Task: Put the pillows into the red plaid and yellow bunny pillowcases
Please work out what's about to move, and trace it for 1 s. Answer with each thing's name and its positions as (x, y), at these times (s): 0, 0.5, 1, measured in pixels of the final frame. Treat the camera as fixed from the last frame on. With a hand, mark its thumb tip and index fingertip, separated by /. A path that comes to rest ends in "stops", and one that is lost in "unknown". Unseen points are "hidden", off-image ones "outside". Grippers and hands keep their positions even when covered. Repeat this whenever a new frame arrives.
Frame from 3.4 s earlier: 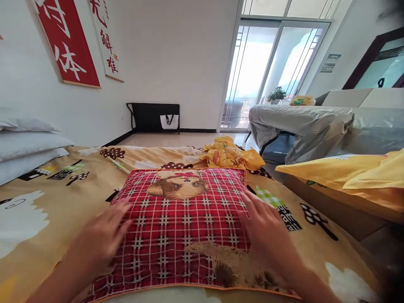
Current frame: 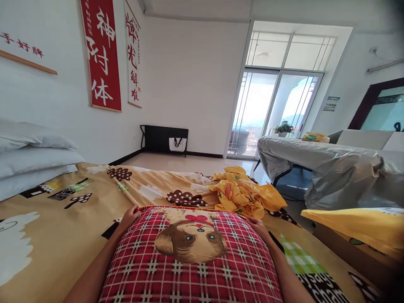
red plaid pillow with puppy print: (191, 265) (188, 282) outside
left hand: (141, 210)/(139, 213) (87, 155)/(81, 166) (62, 135)/(64, 148)

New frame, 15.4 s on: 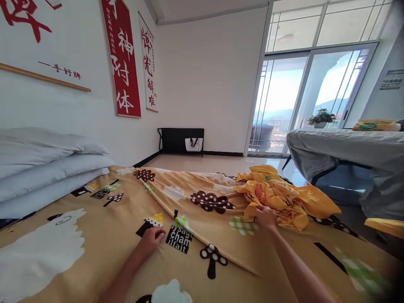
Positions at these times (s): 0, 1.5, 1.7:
yellow bunny pillowcase: (275, 204) (250, 254) (252, 264)
left hand: (166, 233)/(168, 236) (229, 237)/(234, 234) (227, 231)/(223, 247)
right hand: (255, 202)/(256, 202) (248, 237)/(244, 240) (277, 254)/(267, 252)

